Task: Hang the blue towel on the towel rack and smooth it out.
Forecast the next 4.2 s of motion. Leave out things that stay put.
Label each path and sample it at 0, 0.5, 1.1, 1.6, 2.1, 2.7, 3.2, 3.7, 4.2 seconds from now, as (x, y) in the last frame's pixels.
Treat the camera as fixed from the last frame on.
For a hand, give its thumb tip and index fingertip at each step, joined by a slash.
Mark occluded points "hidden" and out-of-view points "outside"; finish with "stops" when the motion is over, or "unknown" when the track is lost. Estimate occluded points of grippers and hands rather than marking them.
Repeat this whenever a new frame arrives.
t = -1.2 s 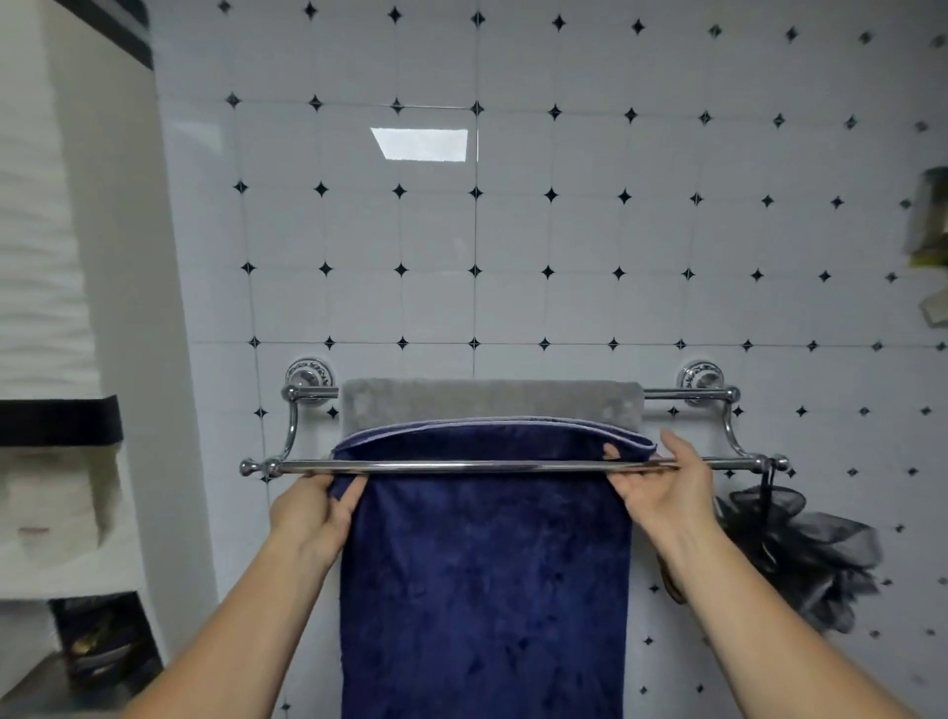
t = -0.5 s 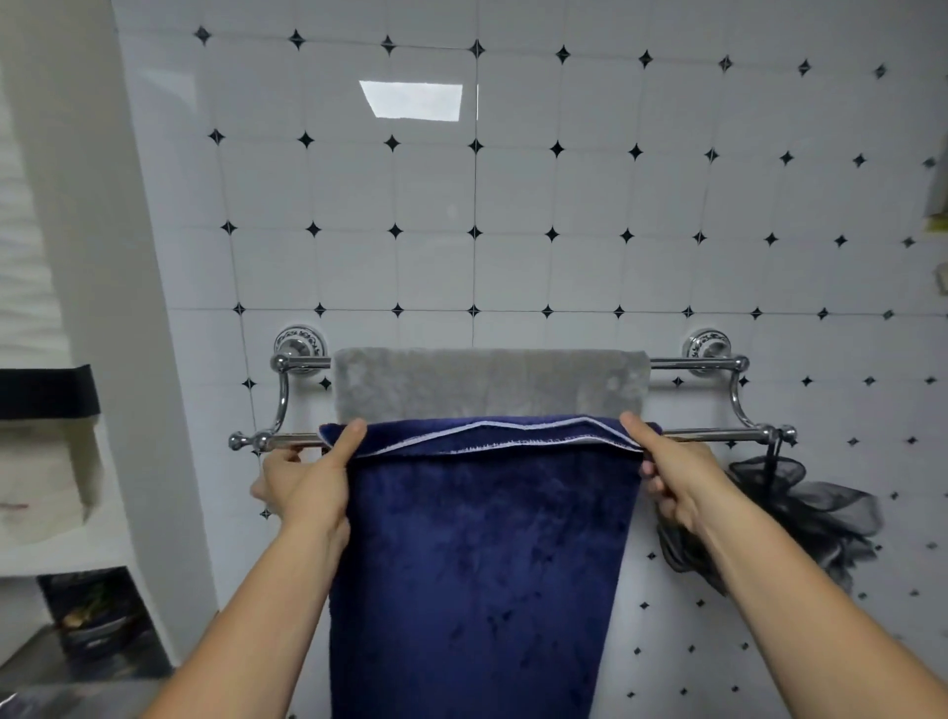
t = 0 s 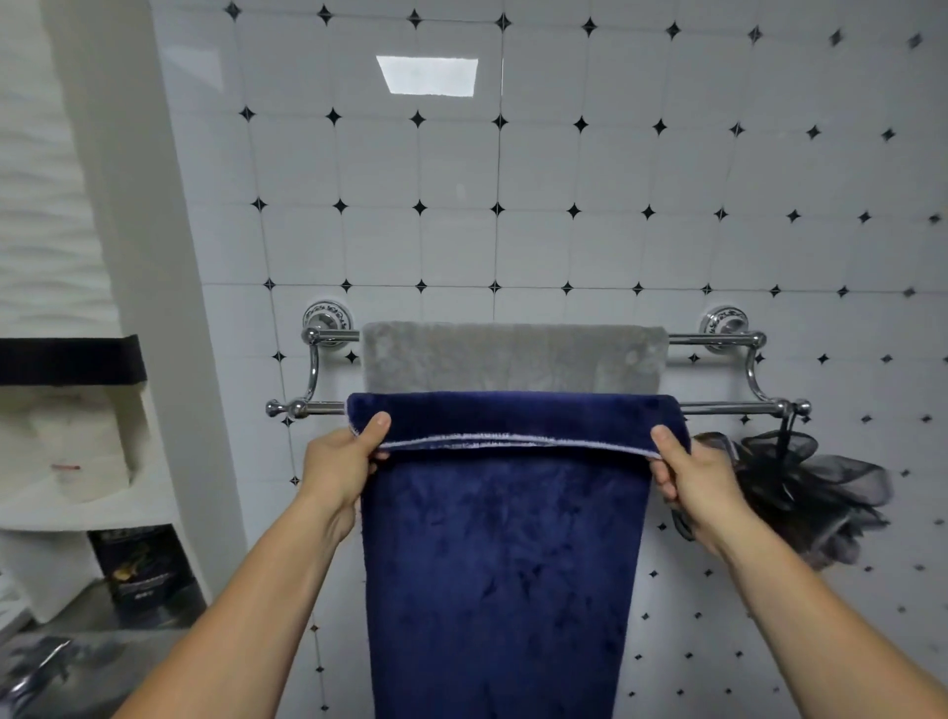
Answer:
dark blue towel: (507, 546) (510, 570) (520, 557) (513, 552) (523, 567) (497, 562) (524, 552) (499, 551) (499, 550)
left hand: (386, 417)/(384, 444) (377, 598)/(383, 609) (388, 715)/(381, 691) (398, 395)/(373, 399) (378, 412)/(382, 416) (396, 399)/(391, 424) (373, 419)/(381, 432) (366, 409)/(367, 413) (383, 406)/(373, 417)
right hand: (656, 426)/(661, 463) (654, 603)/(653, 640) (647, 709)/(646, 709) (658, 416)/(652, 431) (668, 462)/(667, 456) (627, 419)/(622, 421) (661, 379)/(646, 408) (665, 436)/(642, 422) (592, 393)/(571, 404)

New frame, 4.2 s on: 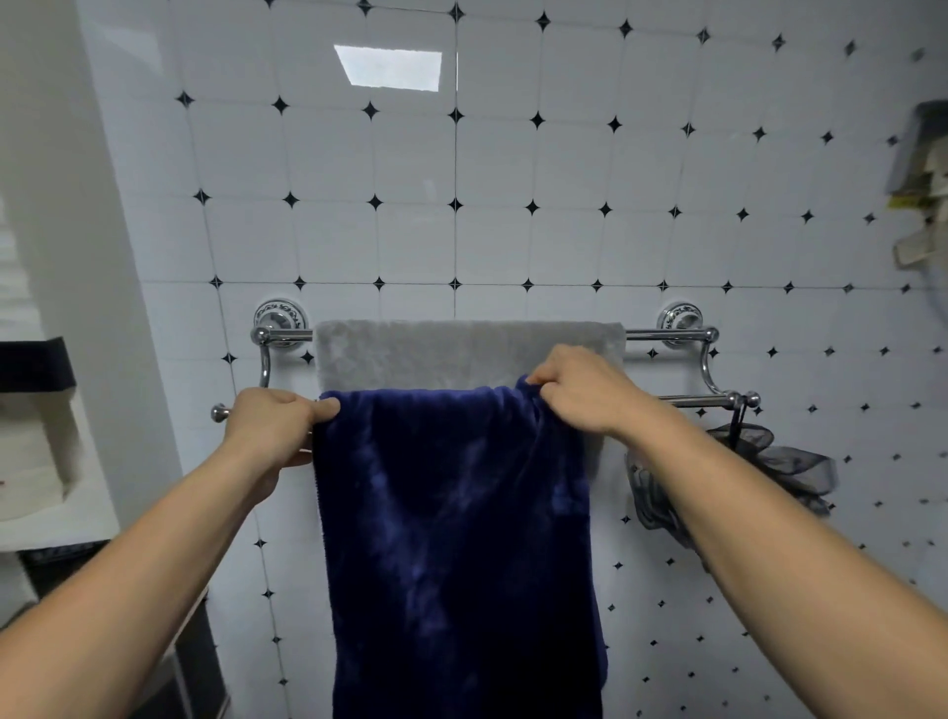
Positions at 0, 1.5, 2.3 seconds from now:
left hand: (337, 408)/(328, 419) (331, 436)/(329, 429) (321, 414)/(320, 418)
right hand: (551, 390)/(531, 402) (609, 405)/(608, 413) (603, 404)/(606, 416)

